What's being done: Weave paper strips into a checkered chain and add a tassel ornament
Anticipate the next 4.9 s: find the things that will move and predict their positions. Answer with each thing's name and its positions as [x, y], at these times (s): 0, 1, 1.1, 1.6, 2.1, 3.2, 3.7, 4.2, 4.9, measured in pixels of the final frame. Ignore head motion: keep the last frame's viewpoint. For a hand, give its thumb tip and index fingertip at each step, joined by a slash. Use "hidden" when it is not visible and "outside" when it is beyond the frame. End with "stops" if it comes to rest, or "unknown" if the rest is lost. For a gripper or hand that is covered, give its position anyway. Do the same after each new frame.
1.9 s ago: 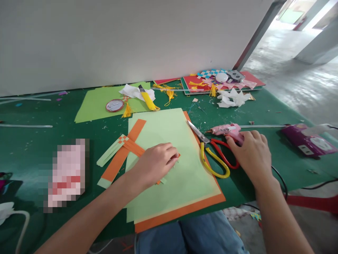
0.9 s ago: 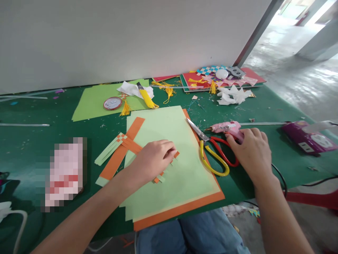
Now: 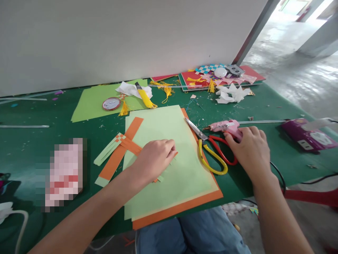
short checkered woven paper piece: [172, 156] [168, 156] [168, 156] [167, 156] [154, 143] [137, 131] [143, 135] [148, 141] [147, 142]
long checkered woven paper chain: [158, 179] [158, 179] [158, 179] [158, 179] [158, 179] [158, 179] [157, 170] [163, 159] [173, 150]
left hand: [175, 151]/[171, 156] [173, 159]/[169, 155] [174, 160]/[170, 155] [174, 158]/[177, 150] [159, 140]/[158, 131] [135, 126]/[133, 118] [144, 137]/[145, 124] [146, 138]/[150, 128] [144, 142]/[150, 141]
right hand: [227, 134]/[236, 131] [227, 135]/[236, 131] [227, 135]/[236, 132] [228, 135]/[236, 132] [212, 142]/[213, 129] [192, 137]/[192, 138] [154, 170]/[153, 157] [161, 165]/[164, 160] [171, 154]/[176, 154]

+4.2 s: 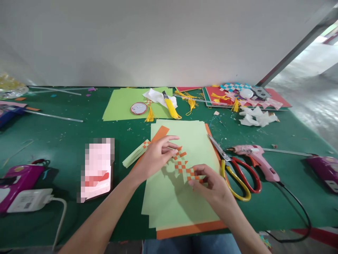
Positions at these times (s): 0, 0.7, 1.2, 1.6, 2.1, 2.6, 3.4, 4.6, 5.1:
pink hot glue gun: [255, 155] [255, 155] [255, 155] [255, 155] [255, 155] [255, 155] [255, 155] [254, 153] [223, 152]
short checkered woven paper piece: [178, 153] [179, 154] [179, 155] [178, 156] [179, 155] [180, 150] [184, 156] [183, 161] [183, 162]
long checkered woven paper chain: [189, 172] [202, 166] [203, 166] [193, 166] [192, 178] [200, 174] [202, 170] [211, 180] [211, 180]
left hand: [179, 151]/[180, 140] [177, 154]/[182, 153] [173, 153]/[180, 153] [180, 150]/[180, 151] [176, 153]/[183, 146] [173, 152]/[179, 147] [185, 155]/[180, 162] [184, 157]/[183, 158] [184, 157]/[182, 159]
right hand: [190, 179]/[190, 173] [205, 172]/[205, 171] [205, 171]/[203, 168] [216, 178]/[203, 167] [202, 189]/[194, 175] [211, 182]/[205, 181] [218, 187]/[203, 177] [250, 160]/[261, 163] [223, 162]/[232, 155]

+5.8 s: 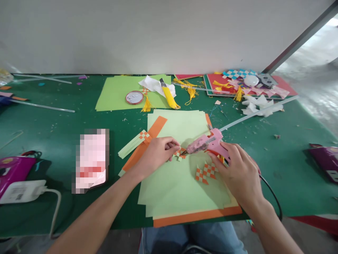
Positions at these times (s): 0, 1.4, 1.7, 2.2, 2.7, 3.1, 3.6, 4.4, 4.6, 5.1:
pink hot glue gun: [212, 143] [220, 145] [246, 141] [254, 144] stops
short checkered woven paper piece: [180, 154] [181, 148] [179, 141] [181, 145] [184, 147] [183, 149] stops
long checkered woven paper chain: [207, 171] [207, 171] [207, 171] [207, 171] [207, 174] [210, 165] [201, 167] stops
left hand: [181, 147]/[179, 151] [181, 142]/[179, 144] [178, 137]/[176, 136] [182, 143]/[178, 145] [184, 148]/[178, 150] [187, 150]/[182, 147] [187, 148]/[183, 150] [189, 149]/[185, 148] [190, 153]/[186, 146] [190, 157]/[188, 147]
right hand: [212, 153]/[219, 145] [220, 155]/[228, 147] [246, 149]/[254, 146] [216, 171]/[211, 155] [209, 172]/[206, 172] [209, 164]/[210, 166] [195, 158]/[198, 164] stops

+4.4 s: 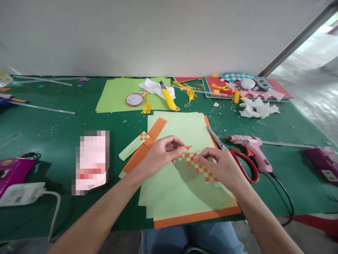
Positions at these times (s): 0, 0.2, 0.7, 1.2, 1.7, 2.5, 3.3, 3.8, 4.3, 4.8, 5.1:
long checkered woven paper chain: [201, 167] [201, 167] [200, 168] [199, 168] [191, 166] [183, 159] [183, 160] [183, 161] [191, 168] stops
left hand: [189, 150]/[185, 149] [190, 153]/[186, 147] [190, 158]/[188, 148] [188, 151]/[187, 141] [176, 142]/[177, 134] [177, 149]/[181, 151] [178, 149]/[180, 151] [178, 149]/[181, 150] [177, 148]/[177, 143] [185, 151]/[185, 143] [186, 146]/[184, 132]
right hand: [195, 157]/[199, 165] [194, 157]/[198, 165] [193, 157]/[196, 166] [193, 157]/[197, 165] [199, 160]/[198, 157] [185, 166]/[179, 156] [185, 167]/[180, 154] [184, 168]/[180, 153] [196, 176]/[195, 161] [195, 178]/[196, 172] [197, 175]/[196, 176]

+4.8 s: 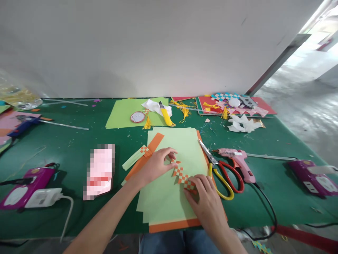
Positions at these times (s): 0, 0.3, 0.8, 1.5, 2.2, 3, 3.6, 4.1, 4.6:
short checkered woven paper piece: [175, 164] [174, 164] [172, 154] [170, 144] stops
long checkered woven paper chain: [185, 180] [184, 177] [186, 170] [171, 156] [176, 159] stops
yellow tassel: [185, 111] [185, 111] [185, 111] [183, 112] [179, 140] [171, 159] [185, 172] [187, 174] [180, 180]
left hand: [178, 163]/[178, 156] [178, 159]/[177, 146] [178, 159]/[179, 143] [165, 151]/[172, 150] [158, 137]/[165, 136] [173, 146]/[172, 150] [133, 145]/[129, 135] [129, 154]/[124, 143] [186, 164]/[190, 174]
right hand: [187, 187]/[188, 182] [189, 184]/[188, 186] [185, 177]/[187, 178] [188, 118]/[184, 121] [169, 130]/[171, 134] [187, 179]/[183, 181] [182, 168]/[180, 180] [185, 173]/[180, 182] [179, 170]/[175, 182]

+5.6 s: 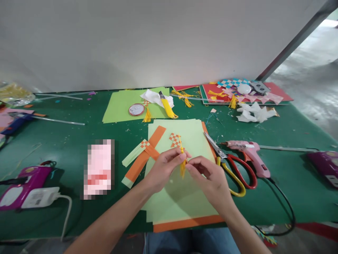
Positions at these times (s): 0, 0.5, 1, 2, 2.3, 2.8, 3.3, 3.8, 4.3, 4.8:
yellow tassel: [183, 164] [182, 164] [187, 161] [190, 162] [189, 162] [188, 162] [189, 163] [189, 164] [189, 166] [190, 170]
left hand: [186, 154]/[189, 160] [184, 154]/[186, 158] [187, 156]/[190, 152] [192, 163]/[190, 154] [191, 162]/[188, 155] [193, 164]/[190, 157] [194, 166]/[192, 159] [193, 168]/[192, 161] [191, 170]/[193, 159] [193, 174]/[196, 161]
right hand: [187, 165]/[187, 170] [200, 160]/[203, 172] [189, 167]/[191, 174] [202, 161]/[200, 163] [218, 167]/[207, 168] [196, 170]/[195, 175] [196, 167]/[195, 173] [195, 169]/[195, 175] [196, 168]/[198, 176] [195, 174]/[198, 182]

